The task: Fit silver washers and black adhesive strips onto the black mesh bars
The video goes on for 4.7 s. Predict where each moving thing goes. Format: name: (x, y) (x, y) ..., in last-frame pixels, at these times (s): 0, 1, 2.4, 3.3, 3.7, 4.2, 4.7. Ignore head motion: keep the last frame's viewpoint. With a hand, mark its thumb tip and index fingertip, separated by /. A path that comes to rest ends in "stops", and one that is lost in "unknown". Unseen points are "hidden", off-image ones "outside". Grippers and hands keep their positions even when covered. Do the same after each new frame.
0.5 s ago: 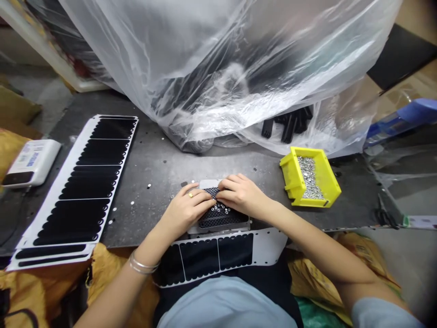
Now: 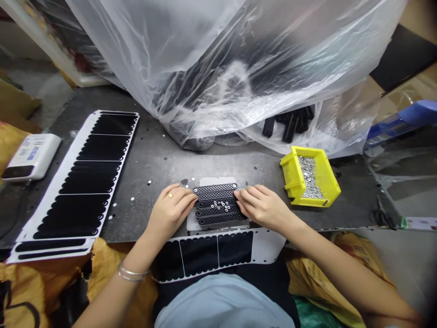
left hand: (193, 200)/(197, 199) (203, 207)/(208, 202) (198, 207)/(202, 206) (206, 212)/(215, 205) (205, 208)/(208, 208) (198, 215)/(203, 214) (197, 216)/(201, 215)
right hand: (238, 202)/(232, 196) (243, 201)/(236, 193) (244, 213)/(242, 201) (236, 225)/(236, 207) (229, 209)/(231, 208) (242, 220)/(241, 210) (246, 225)/(242, 215)

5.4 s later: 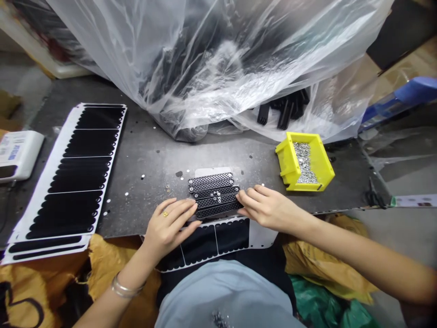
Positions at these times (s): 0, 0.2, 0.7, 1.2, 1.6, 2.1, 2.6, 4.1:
left hand: (196, 220)/(199, 209) (197, 219)/(198, 208) (198, 217)/(198, 208) (201, 216)/(197, 211) (216, 201)/(218, 199) (196, 218)/(201, 217) (196, 218)/(204, 219) (292, 229)/(302, 203)
right hand: (240, 212)/(241, 202) (239, 211)/(238, 199) (223, 205)/(228, 201) (246, 209)/(243, 205) stops

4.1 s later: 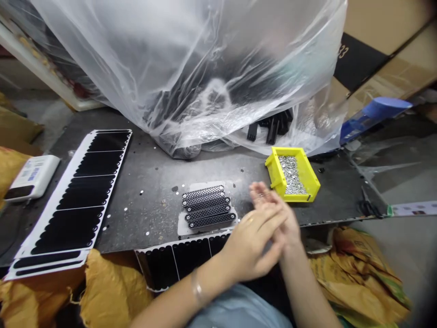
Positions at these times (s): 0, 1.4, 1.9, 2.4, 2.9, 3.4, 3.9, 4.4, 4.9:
white backing sheet with black strips: (201, 258) (201, 258) (201, 258) (201, 258) (214, 253) stops
black adhesive strip: hidden (202, 227) (210, 224) stops
black adhesive strip: hidden hidden hidden hidden (262, 263) (198, 218) (207, 215) stops
left hand: (278, 238)/(285, 212) (187, 226)/(191, 229) (191, 224)/(190, 232) (190, 228)/(189, 233) (217, 249)/(225, 244) (182, 218)/(186, 220) (187, 216)/(186, 222) (186, 215)/(184, 222) (210, 249)/(214, 248)

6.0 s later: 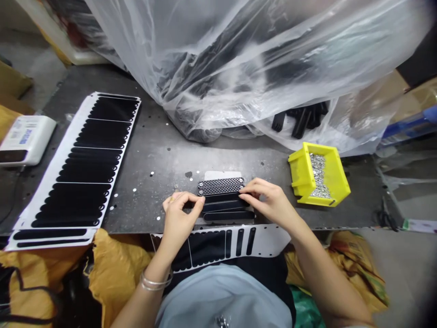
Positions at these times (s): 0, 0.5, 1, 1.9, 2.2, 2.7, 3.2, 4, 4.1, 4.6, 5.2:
white backing sheet with black strips: (222, 247) (222, 247) (225, 249) (225, 247) (225, 247) (225, 247) (239, 246) (238, 250) (235, 243) stops
black adhesive strip: hidden hidden (275, 236) (207, 193) (217, 191) (221, 191) stops
black adhesive strip: hidden hidden hidden hidden hidden hidden hidden (238, 254) (241, 263) (211, 186) (205, 185)
left hand: (202, 199)/(199, 207) (198, 207)/(198, 210) (207, 235)/(212, 232) (197, 190)/(195, 196) (197, 191)/(194, 196) (193, 211)/(194, 211) (224, 240)/(228, 244) (223, 237)/(228, 242) (218, 235)/(224, 238) (193, 188)/(197, 185) (198, 183)/(199, 187)
right hand: (239, 198)/(235, 196) (246, 220)/(238, 214) (270, 249)/(259, 234) (213, 196)/(210, 195) (238, 187)/(235, 188) (258, 213)/(258, 211) (260, 242)/(255, 234) (244, 261)/(240, 251) (254, 278)/(254, 269) (211, 189)/(206, 186) (207, 189)/(205, 189)

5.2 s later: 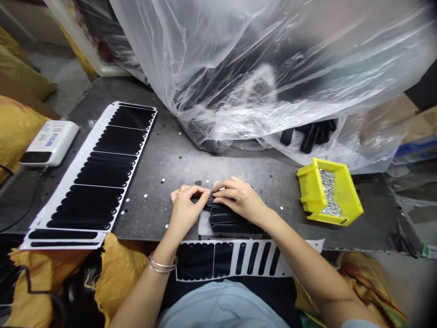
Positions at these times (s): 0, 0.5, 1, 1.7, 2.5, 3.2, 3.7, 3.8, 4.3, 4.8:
set of black mesh bars: (230, 212) (230, 212) (237, 205) (229, 209) stops
white backing sheet with black strips: (242, 258) (242, 258) (242, 258) (242, 258) (243, 261) (232, 261) stops
black adhesive strip: (235, 229) (235, 229) (243, 218) hidden hidden hidden hidden hidden hidden hidden
black adhesive strip: (229, 220) (229, 220) (241, 210) hidden hidden hidden hidden hidden hidden hidden
black adhesive strip: (223, 210) (223, 210) (242, 202) hidden hidden hidden hidden hidden hidden hidden
black adhesive strip: (216, 204) (216, 204) (243, 197) hidden hidden hidden hidden hidden hidden hidden
black adhesive strip: (216, 194) (228, 193) (241, 189) hidden hidden hidden hidden hidden hidden hidden
black adhesive strip: (274, 261) (274, 261) (274, 261) (274, 261) (283, 251) (220, 226) (229, 224) stops
black adhesive strip: (264, 256) (264, 256) (264, 256) (264, 256) (264, 256) (264, 256) (264, 256) (264, 256) (268, 261) (220, 220)
left hand: (209, 191)/(209, 196) (208, 190)/(207, 196) (243, 229)/(240, 184) (204, 208)/(192, 181) (263, 242)/(264, 247) (206, 224)/(209, 227) (211, 222)/(208, 231) (210, 222)/(207, 230) (238, 257)/(249, 254) (203, 215)/(204, 217)
right hand: (218, 199)/(216, 199) (249, 192)/(242, 191) (271, 227)/(274, 202) (237, 217)/(253, 182) (295, 274)/(295, 270) (222, 233)/(215, 230) (254, 226)/(249, 225) (256, 225)/(250, 226) (269, 262)/(261, 259) (220, 224)/(214, 218)

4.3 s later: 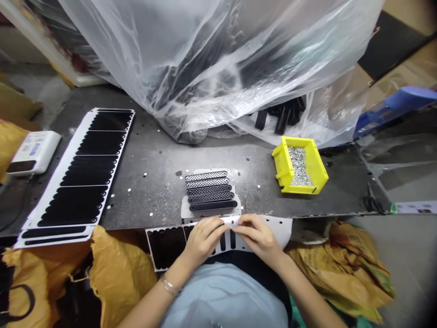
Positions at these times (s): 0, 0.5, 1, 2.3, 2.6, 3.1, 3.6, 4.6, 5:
black adhesive strip: (243, 233) (199, 203) (204, 201) (201, 198) stops
black adhesive strip: (233, 239) (233, 239) (233, 239) (197, 196) (199, 196) (207, 192) stops
black adhesive strip: (223, 241) (223, 241) (223, 241) (223, 241) (223, 241) (223, 241) (229, 263) (210, 188) (211, 185)
left hand: (219, 235)/(228, 230) (183, 201)/(185, 203) (189, 200)/(188, 206) (182, 194)/(185, 196) (188, 193)/(188, 198) (188, 191)/(186, 198) (208, 231)/(211, 233) (187, 185)/(185, 192) (186, 186)/(185, 190)
right hand: (244, 234)/(237, 232) (195, 205)/(190, 202) (210, 201)/(206, 198) (194, 197)/(190, 197) (196, 196)/(193, 196) (224, 190)/(219, 190) (237, 236)/(233, 234) (217, 181)/(216, 183) (223, 192)/(216, 185)

